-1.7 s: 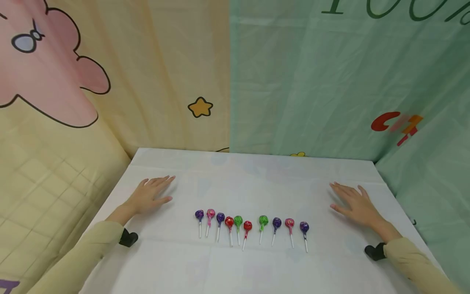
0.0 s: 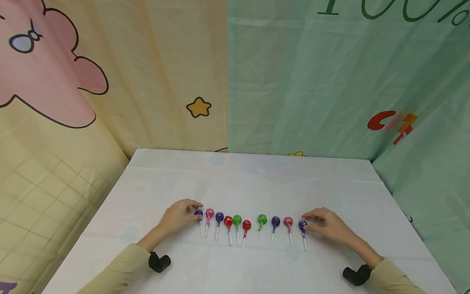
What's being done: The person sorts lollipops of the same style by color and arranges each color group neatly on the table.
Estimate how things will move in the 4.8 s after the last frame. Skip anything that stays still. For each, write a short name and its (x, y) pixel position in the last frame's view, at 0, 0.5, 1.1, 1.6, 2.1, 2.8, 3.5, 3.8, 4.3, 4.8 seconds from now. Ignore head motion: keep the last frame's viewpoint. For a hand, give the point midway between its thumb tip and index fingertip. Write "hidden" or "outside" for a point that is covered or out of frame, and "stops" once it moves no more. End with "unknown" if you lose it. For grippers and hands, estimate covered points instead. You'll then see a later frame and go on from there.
purple lollipop: (199, 217) (199, 217) (199, 216) (199, 216) (199, 215) (197, 208) (208, 201) (214, 195) (220, 182) (226, 167)
purple lollipop: (303, 228) (303, 228) (302, 228) (303, 228) (302, 228) (302, 223) (286, 210) (275, 202) (267, 191) (266, 181)
left hand: (200, 214) (200, 215) (199, 215) (198, 215) (198, 214) (196, 206) (208, 200) (214, 194) (221, 181) (226, 166)
right hand: (303, 224) (303, 227) (302, 228) (302, 228) (301, 227) (302, 222) (285, 209) (274, 202) (266, 191) (265, 180)

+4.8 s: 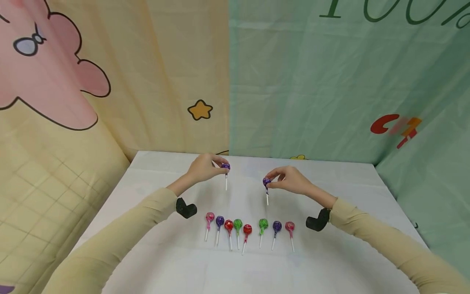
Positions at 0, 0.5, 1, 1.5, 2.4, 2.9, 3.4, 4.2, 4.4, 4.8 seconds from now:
purple lollipop: (226, 170) (232, 159) (233, 157) (231, 154) (233, 154) stops
purple lollipop: (267, 185) (263, 165) (255, 159) (248, 156) (242, 154) (241, 156) (240, 157) stops
left hand: (227, 169) (232, 156) (232, 155) (230, 153) (231, 153) (231, 156) stops
right hand: (266, 183) (262, 163) (253, 156) (246, 155) (240, 153) (240, 155) (239, 157) stops

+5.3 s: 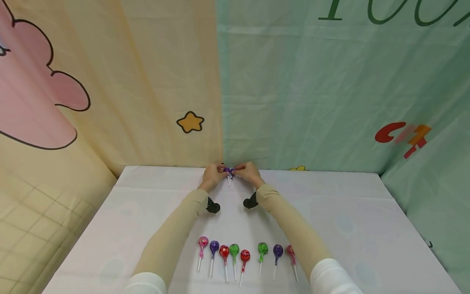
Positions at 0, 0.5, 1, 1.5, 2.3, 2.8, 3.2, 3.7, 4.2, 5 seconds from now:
left hand: (225, 171) (224, 169) (218, 171) (214, 178) (212, 192) (212, 204) (212, 215) (210, 231) (211, 239) (214, 247)
right hand: (232, 172) (236, 170) (237, 170) (242, 181) (256, 192) (267, 203) (272, 215) (277, 231) (283, 242) (279, 250)

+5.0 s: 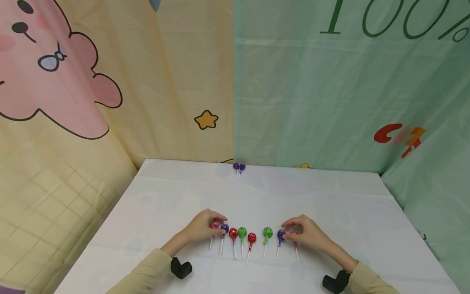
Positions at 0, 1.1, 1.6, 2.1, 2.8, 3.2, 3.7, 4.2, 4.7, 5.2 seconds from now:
purple lollipop: (224, 231) (224, 232) (225, 231) (225, 230) (225, 228) (224, 225) (226, 222) (235, 209) (243, 196) (249, 186)
purple lollipop: (281, 237) (282, 237) (281, 237) (281, 237) (281, 237) (281, 234) (281, 231) (273, 215) (268, 202) (265, 189)
left hand: (224, 228) (225, 232) (226, 231) (226, 230) (226, 227) (224, 224) (226, 220) (235, 207) (242, 195) (248, 185)
right hand: (282, 234) (281, 237) (280, 237) (278, 236) (278, 237) (279, 234) (279, 230) (271, 214) (266, 200) (264, 187)

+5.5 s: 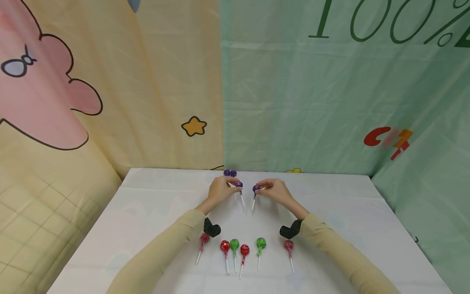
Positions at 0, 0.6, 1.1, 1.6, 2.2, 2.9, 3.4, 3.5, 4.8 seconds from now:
purple lollipop: (239, 188) (242, 178) (246, 175) (250, 174) stops
purple lollipop: (256, 191) (255, 179) stops
left hand: (239, 186) (241, 175) (245, 173) (248, 172) (248, 174) (249, 173) (244, 172) (244, 172) (227, 175)
right hand: (255, 189) (254, 177) (254, 174) (254, 174) (255, 175) (255, 174) (258, 174) (259, 174) (268, 185)

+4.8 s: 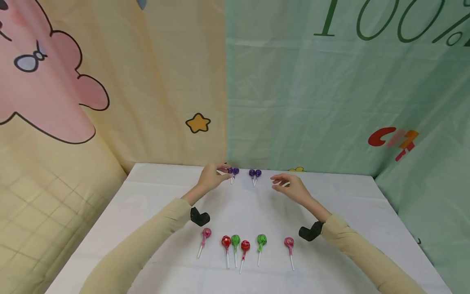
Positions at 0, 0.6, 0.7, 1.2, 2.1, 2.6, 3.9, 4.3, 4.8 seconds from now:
left hand: (230, 173) (218, 196) (215, 200) (205, 219) (207, 235) stops
right hand: (271, 183) (283, 204) (285, 209) (289, 228) (288, 241) (286, 242) stops

